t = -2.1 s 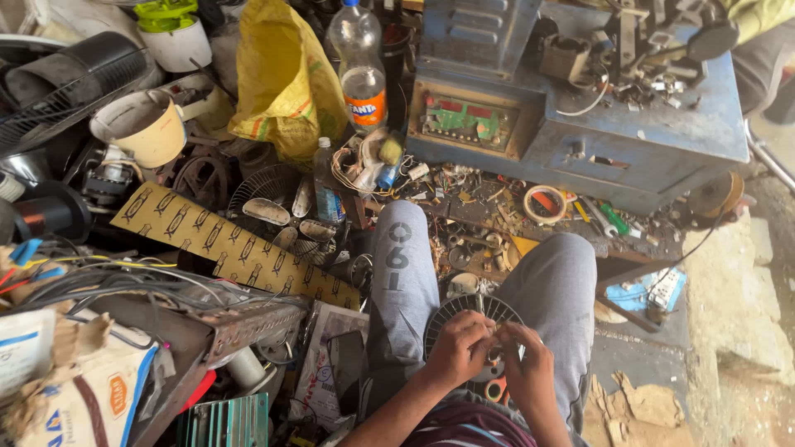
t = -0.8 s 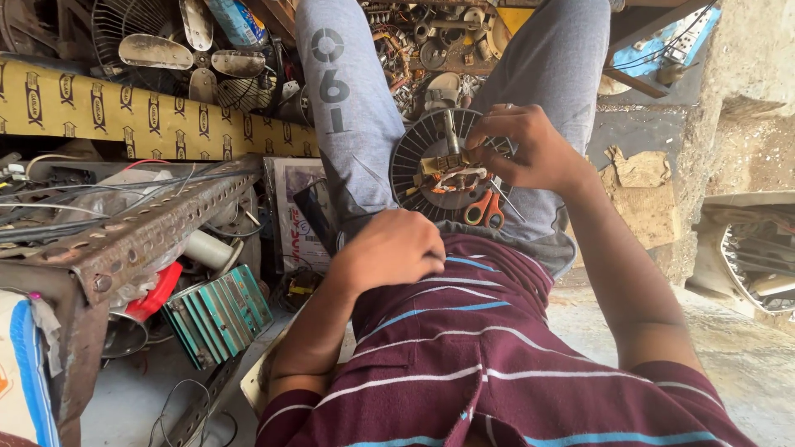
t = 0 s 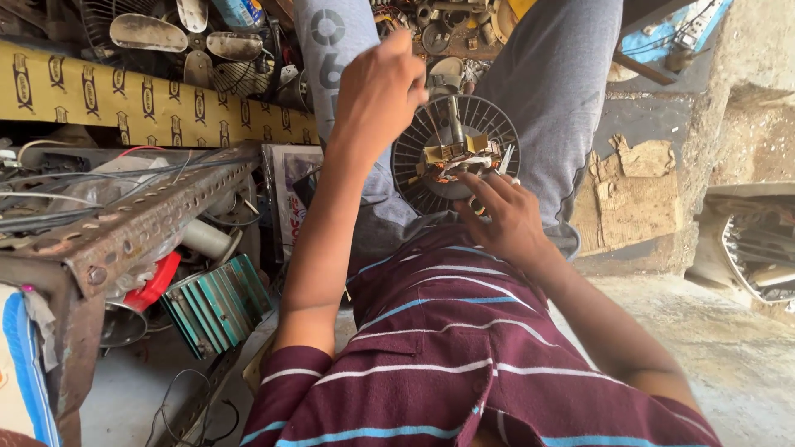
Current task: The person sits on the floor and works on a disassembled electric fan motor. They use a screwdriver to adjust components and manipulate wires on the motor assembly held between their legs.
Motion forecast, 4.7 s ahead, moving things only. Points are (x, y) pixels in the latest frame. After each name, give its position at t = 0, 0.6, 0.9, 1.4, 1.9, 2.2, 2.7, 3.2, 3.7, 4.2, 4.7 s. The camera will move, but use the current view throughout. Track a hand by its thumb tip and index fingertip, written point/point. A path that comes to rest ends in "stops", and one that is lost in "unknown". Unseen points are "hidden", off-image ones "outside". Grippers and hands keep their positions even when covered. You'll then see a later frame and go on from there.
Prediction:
fan motor stator with metal shaft: (457, 153) (477, 153) (454, 156) (453, 163) (457, 159) (458, 157) (463, 157) (452, 155) (455, 165) stops
left hand: (424, 94)/(409, 91) (470, 194)/(466, 185) (447, 239)/(454, 225) (464, 79)/(451, 76) (454, 228)/(451, 217) (437, 130)/(428, 128) (427, 131)/(414, 124) (460, 94)/(443, 87) (446, 86)/(428, 85) stops
right hand: (461, 208)/(465, 182) (473, 130)/(465, 126) (472, 170)/(466, 166) (468, 141)/(491, 136) (498, 128)/(502, 119) (464, 209)/(459, 171) (456, 208)/(456, 168) (493, 138)/(482, 129) (491, 136)/(484, 134) (490, 137)/(481, 143) (483, 132)/(472, 136)

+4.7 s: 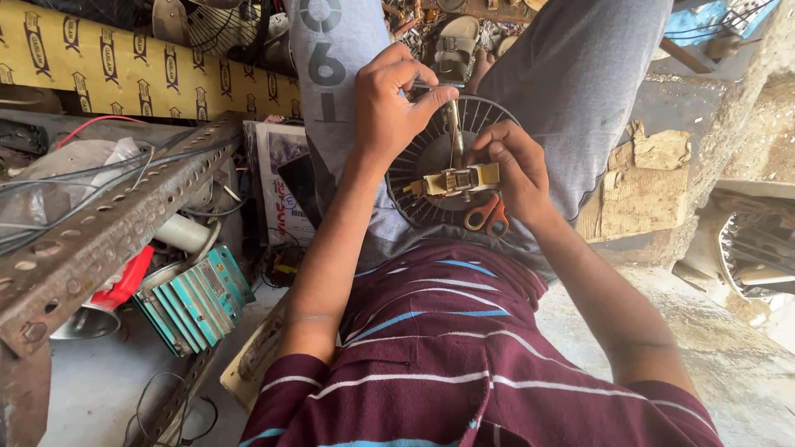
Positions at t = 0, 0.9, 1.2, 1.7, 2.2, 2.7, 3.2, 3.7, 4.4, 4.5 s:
fan motor stator with metal shaft: (458, 179) (479, 179) (462, 175) (459, 176) (459, 176) (483, 173) (466, 172) (463, 178) (474, 179) (463, 177)
left hand: (457, 91)/(431, 82) (481, 148)/(471, 155) (452, 257)/(449, 252) (451, 144)/(437, 136) (464, 110)/(450, 101) (488, 232)/(481, 217) (437, 199)/(422, 199) (485, 82)/(471, 84) (447, 207)/(448, 203) (445, 149)/(425, 148)
right hand: (495, 143)/(481, 145) (468, 143)/(461, 134) (497, 141)/(497, 139) (475, 212)/(482, 200) (453, 124)/(465, 109) (480, 153)/(471, 147) (470, 222)/(466, 199) (466, 127)/(465, 119) (463, 222)/(466, 205) (458, 231)/(465, 201)

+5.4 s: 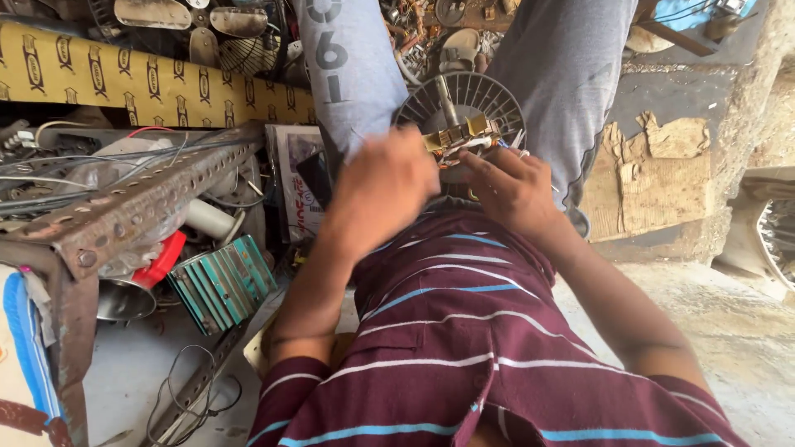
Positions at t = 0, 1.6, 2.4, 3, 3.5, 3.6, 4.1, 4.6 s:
fan motor stator with metal shaft: (457, 135) (463, 143) (463, 143) (457, 145) (477, 143) (475, 125) (459, 133) (459, 137)
left hand: (429, 175)/(418, 175) (465, 120)/(456, 119) (479, 39)/(469, 29) (436, 128)/(427, 132) (480, 87)/(468, 86) (480, 168)/(468, 167) (439, 69)/(423, 69) (464, 205)/(451, 209)
right hand: (466, 182)/(461, 159) (472, 99)/(472, 90) (463, 84)/(466, 70) (467, 181)/(462, 160) (473, 87)/(462, 75) (480, 100)/(471, 95) (471, 180)/(468, 158) (484, 111)/(474, 107)

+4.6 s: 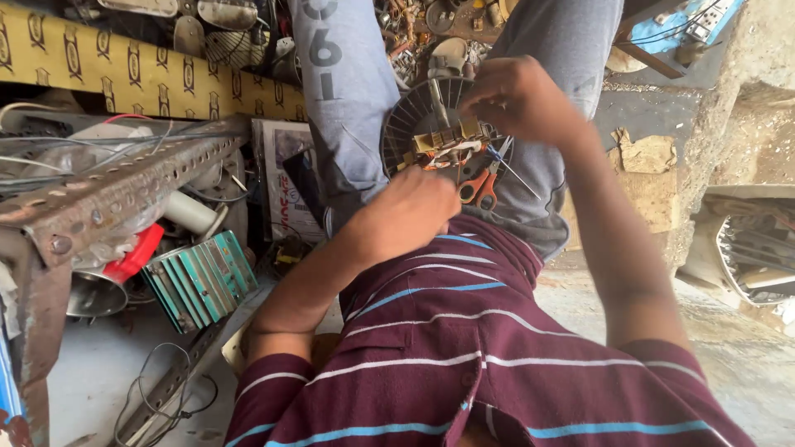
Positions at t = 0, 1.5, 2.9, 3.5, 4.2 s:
fan motor stator with metal shaft: (447, 140) (445, 137) (447, 132) (462, 129) (447, 141)
left hand: (450, 208)/(437, 211) (452, 41)/(433, 36) (453, 200)/(446, 195) (434, 155)/(424, 146) (436, 105)/(420, 90)
right hand: (472, 117)/(463, 112) (473, 130)/(489, 137) (475, 108)/(469, 100) (449, 180)/(448, 155) (451, 193)/(452, 161)

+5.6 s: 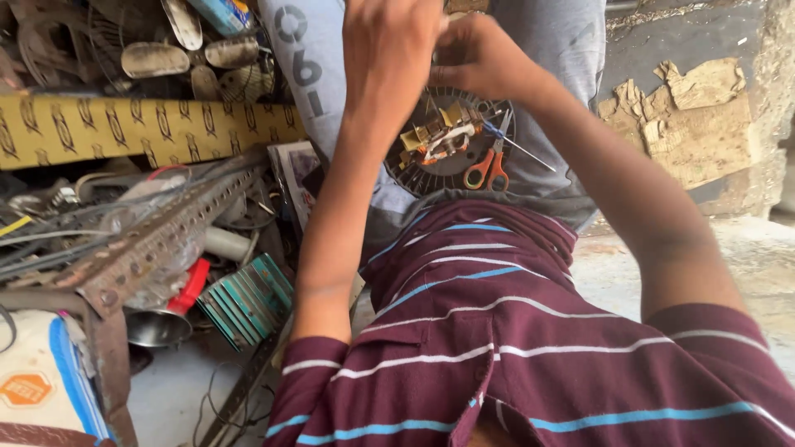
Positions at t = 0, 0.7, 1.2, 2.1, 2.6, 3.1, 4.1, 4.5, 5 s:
left hand: (442, 12)/(431, 8) (411, 79)/(401, 74) (459, 221)/(450, 210) (456, 193)/(445, 192) (423, 47)/(413, 52) (443, 204)/(429, 201) (427, 180)/(413, 180) (431, 22)/(418, 32) (419, 163)/(411, 167)
right hand: (427, 79)/(421, 62) (457, 169)/(463, 151) (463, 106)/(453, 99) (465, 94)/(461, 87) (454, 138)/(465, 136) (468, 99)/(472, 98) (464, 164)/(439, 144) (441, 77)/(446, 53) (456, 159)/(437, 142)

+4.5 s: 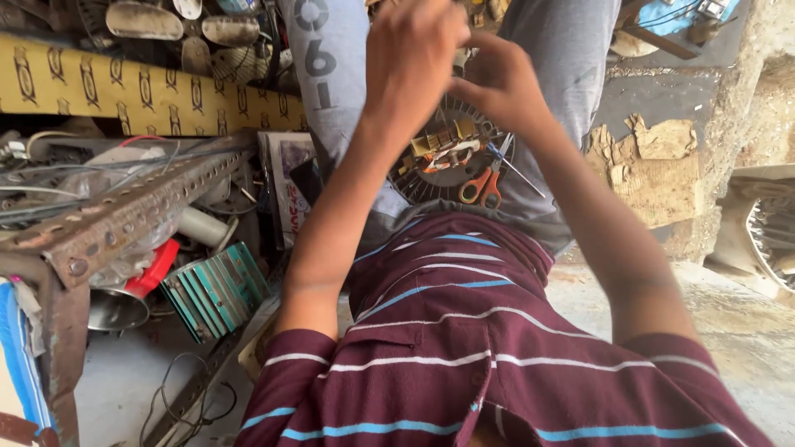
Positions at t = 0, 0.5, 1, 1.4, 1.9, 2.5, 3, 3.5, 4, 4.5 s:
left hand: (457, 33)/(442, 40) (424, 167)/(415, 170) unknown
right hand: (455, 88)/(463, 66) (459, 168)/(445, 149) (455, 99)/(464, 82) (468, 115)/(462, 106) (466, 162)/(471, 153) (467, 120)/(463, 105) (460, 142)/(475, 129) (478, 135)/(468, 122) (465, 144)/(479, 134) (476, 125)/(476, 119)

